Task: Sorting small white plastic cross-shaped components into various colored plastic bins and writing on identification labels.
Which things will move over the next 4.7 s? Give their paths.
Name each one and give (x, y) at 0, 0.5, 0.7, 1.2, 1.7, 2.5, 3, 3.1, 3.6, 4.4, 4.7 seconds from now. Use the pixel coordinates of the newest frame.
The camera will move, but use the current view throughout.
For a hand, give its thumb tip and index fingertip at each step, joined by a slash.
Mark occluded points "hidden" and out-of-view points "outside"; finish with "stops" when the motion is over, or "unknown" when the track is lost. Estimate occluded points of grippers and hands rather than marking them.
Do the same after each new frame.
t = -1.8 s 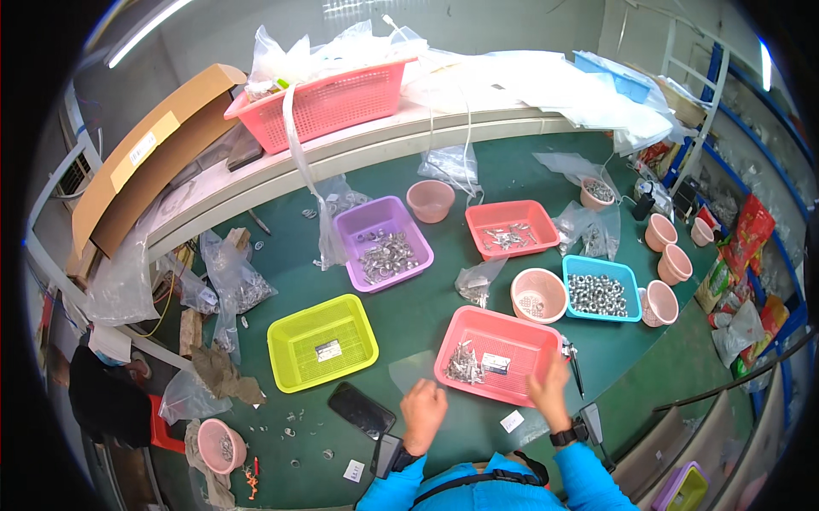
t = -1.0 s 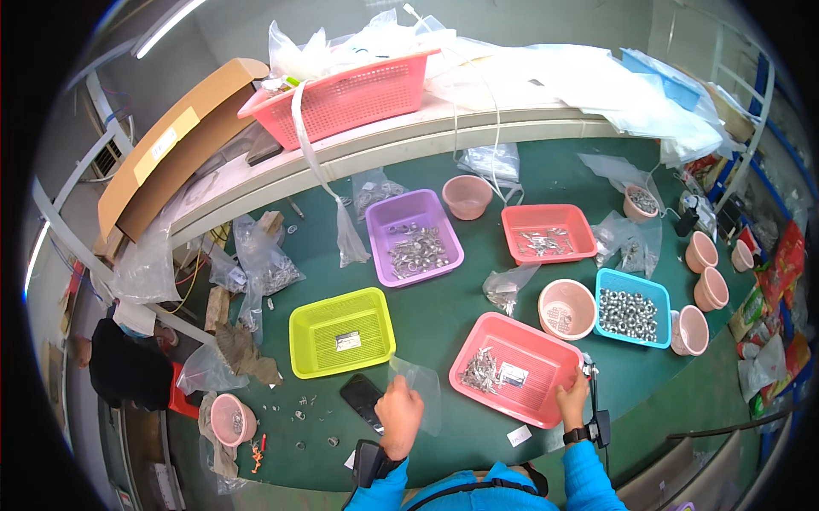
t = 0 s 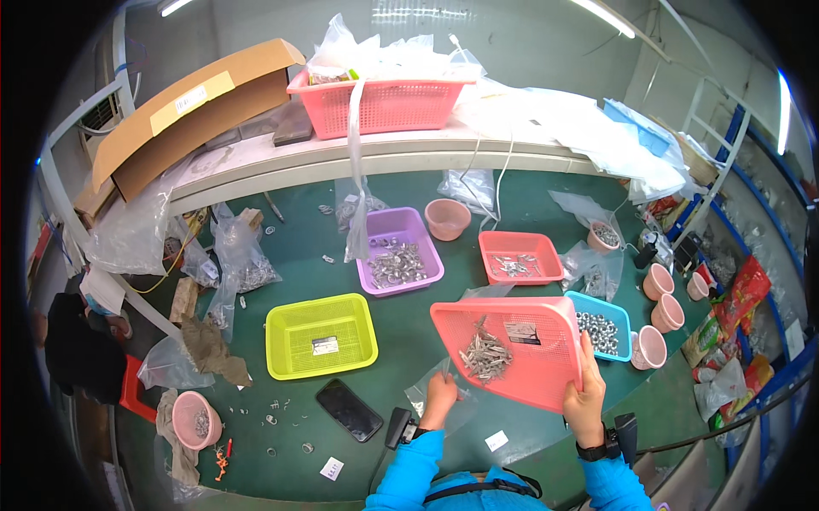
large pink plastic basket: (509, 347) (479, 364) (469, 367) (465, 373) (453, 376) (435, 330) (430, 339) stops
clear plastic bag: (439, 395) (420, 404) (418, 405) (410, 407) (413, 408) (417, 412) (407, 418) (411, 416) (419, 409) stops
bunch of small cross-shaped parts: (484, 354) (458, 372) (452, 372) (436, 388) (431, 400) (426, 411) (413, 420) (417, 419) (425, 406) (418, 412) (421, 412)
left hand: (448, 372)/(451, 378) (435, 383)/(446, 392) (433, 383)/(444, 392) (431, 391)/(431, 382) (423, 393)/(424, 384) (408, 414)/(404, 408) (405, 424)/(403, 421) (401, 421)/(400, 421) (395, 421)/(395, 426) (405, 427)/(398, 425) (410, 422)/(408, 424)
right hand: (574, 376)/(575, 341) (541, 395)/(532, 365) (533, 397)/(518, 370) (525, 406)/(505, 385) (514, 419)/(488, 404) (479, 355)/(491, 343) (425, 400)/(437, 408) (430, 399)/(441, 404) (464, 406)/(473, 407) (453, 417)/(452, 418) (424, 412)/(418, 413)

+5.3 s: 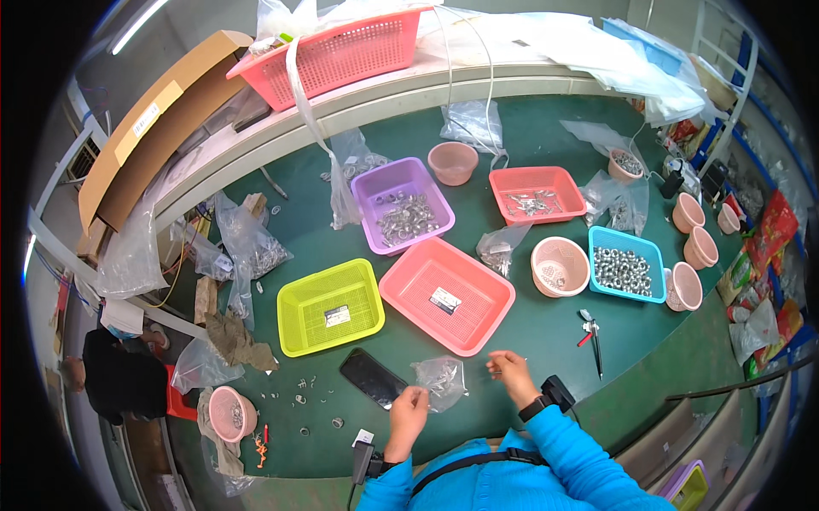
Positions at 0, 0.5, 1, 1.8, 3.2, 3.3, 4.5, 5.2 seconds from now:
clear plastic bag: (439, 382) (433, 383) (438, 385) (446, 383) (445, 384) (446, 383) (493, 358) (467, 214)
bunch of small cross-shaped parts: (442, 381) (433, 383) (447, 383) (447, 382) hidden hidden (488, 380) (469, 226)
white paper label: (524, 400) (524, 400) (524, 400) (524, 400) (439, 389) (443, 389) hidden hidden
left hand: (425, 391)/(425, 393) (413, 391)/(412, 394) (446, 405)/(429, 396) (465, 419)/(469, 405) (426, 391)/(424, 393) (427, 391)/(424, 391) (478, 385)/(475, 371) (395, 422)/(392, 415)
right hand: (489, 358)/(483, 357) (462, 380)/(465, 385) (516, 367)/(517, 358) (498, 369)/(498, 361) (443, 382)/(444, 375) (445, 380)/(448, 374) (497, 361)/(494, 355) (486, 245)/(486, 246)

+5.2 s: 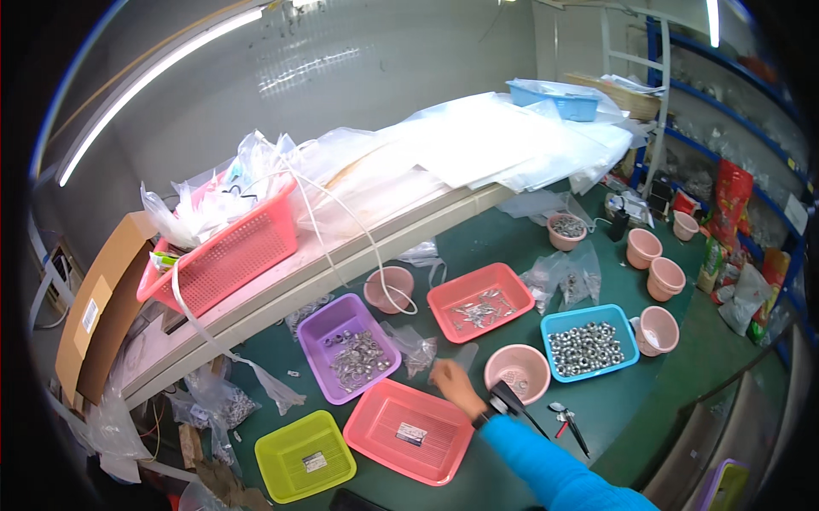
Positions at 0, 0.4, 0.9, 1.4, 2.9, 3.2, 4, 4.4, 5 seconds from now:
coral plastic basket: (480, 301) (480, 301) (487, 299) (510, 285) (556, 433) (553, 291) (483, 295) stops
pile of white cross-shaped parts: (481, 309) (481, 309) (489, 306) (511, 282) (484, 496) stops
left hand: outside (430, 500)/(432, 492) outside (452, 506)/(451, 504) (459, 493)/(463, 486) outside (568, 473)/(561, 459) outside outside
right hand: (442, 372)/(442, 371) (543, 487)/(540, 488) (519, 309)/(516, 318) (539, 319)/(533, 318) (600, 424)/(607, 411) (569, 321)/(563, 318) (529, 336)/(524, 333) (584, 310)/(579, 311) (483, 497)/(483, 488)

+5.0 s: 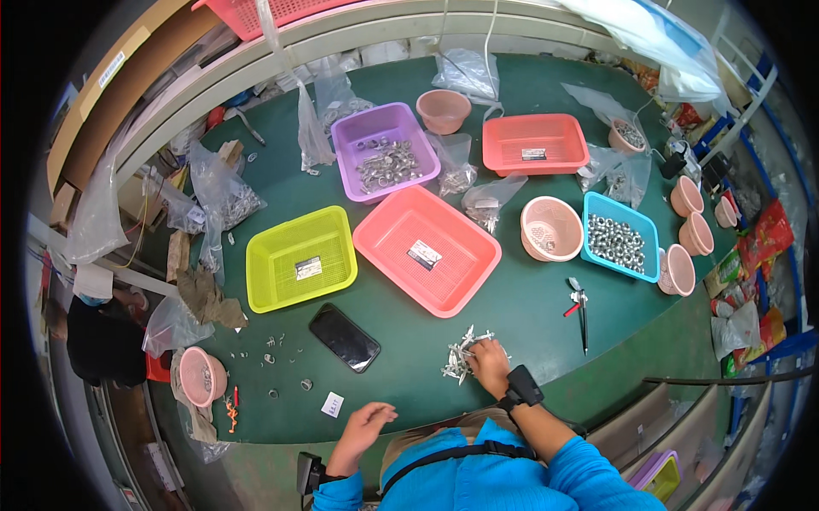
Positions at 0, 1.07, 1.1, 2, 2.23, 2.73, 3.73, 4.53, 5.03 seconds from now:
left hand: (391, 410)/(396, 408) (440, 361)/(462, 373) (440, 359)/(463, 370) (435, 355)/(462, 358) (435, 356)/(460, 360) (452, 365)/(455, 378) (442, 369)/(447, 376) (441, 367)/(450, 375) (440, 367)/(454, 370)
right hand: (470, 358)/(473, 347) (504, 348)/(503, 340) (500, 353)/(498, 342) (490, 373)/(499, 366) (496, 370)/(498, 367) (503, 363)/(505, 356) (490, 377)/(491, 372) (480, 371)/(481, 348) (494, 366)/(494, 356)

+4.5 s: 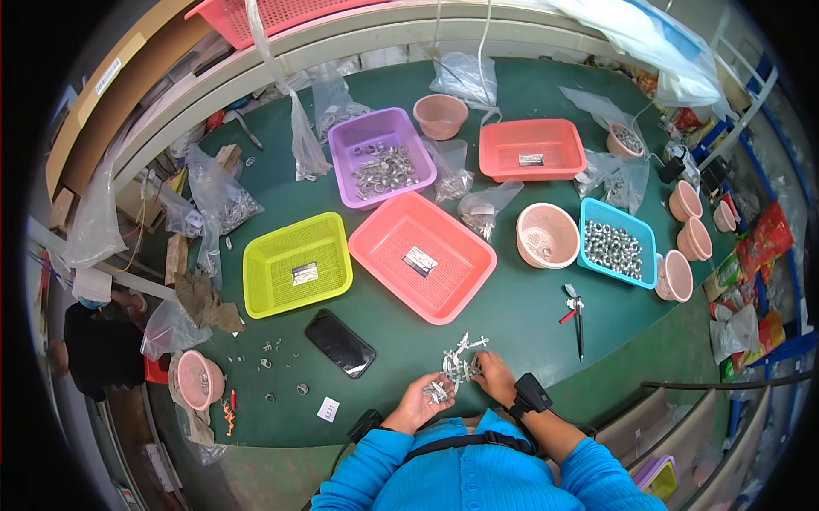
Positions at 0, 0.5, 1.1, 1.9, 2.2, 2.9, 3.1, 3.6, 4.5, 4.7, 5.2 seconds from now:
pile of white cross-shaped parts: (454, 368) (451, 374) (443, 378) (445, 382) (441, 381) (444, 378) (438, 384) (424, 389) stops
left hand: (436, 373)/(444, 381) (434, 373)/(449, 377) (427, 376)/(429, 387) (433, 369)/(449, 376) (430, 374)/(436, 384) (430, 365)/(447, 371) (425, 369)/(435, 376) (414, 375)/(422, 381) stops
right hand: (475, 377)/(476, 354) (489, 372)/(489, 362) (473, 372)/(475, 360) (463, 370)/(459, 357) (479, 348)/(470, 338) (463, 379)/(463, 370) (457, 360)/(462, 343) (468, 360)/(473, 349) (453, 365)/(460, 343) (457, 364)/(458, 349) (461, 364)/(461, 354)

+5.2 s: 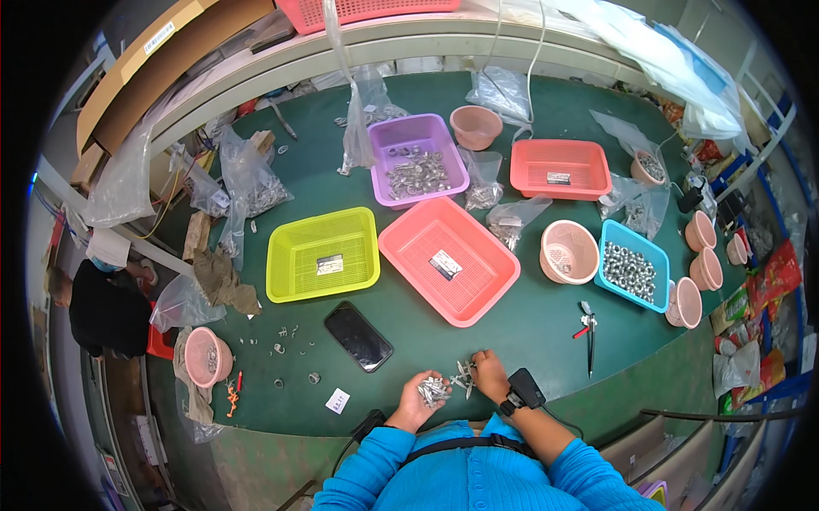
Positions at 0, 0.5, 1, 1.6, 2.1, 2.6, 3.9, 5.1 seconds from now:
right hand: (473, 370)/(474, 360) (476, 368)/(479, 362) (465, 385)/(474, 374) (468, 375)/(473, 376) (460, 385)/(469, 375) (466, 379)/(468, 375) (446, 375)/(446, 372) (451, 379)/(452, 369)

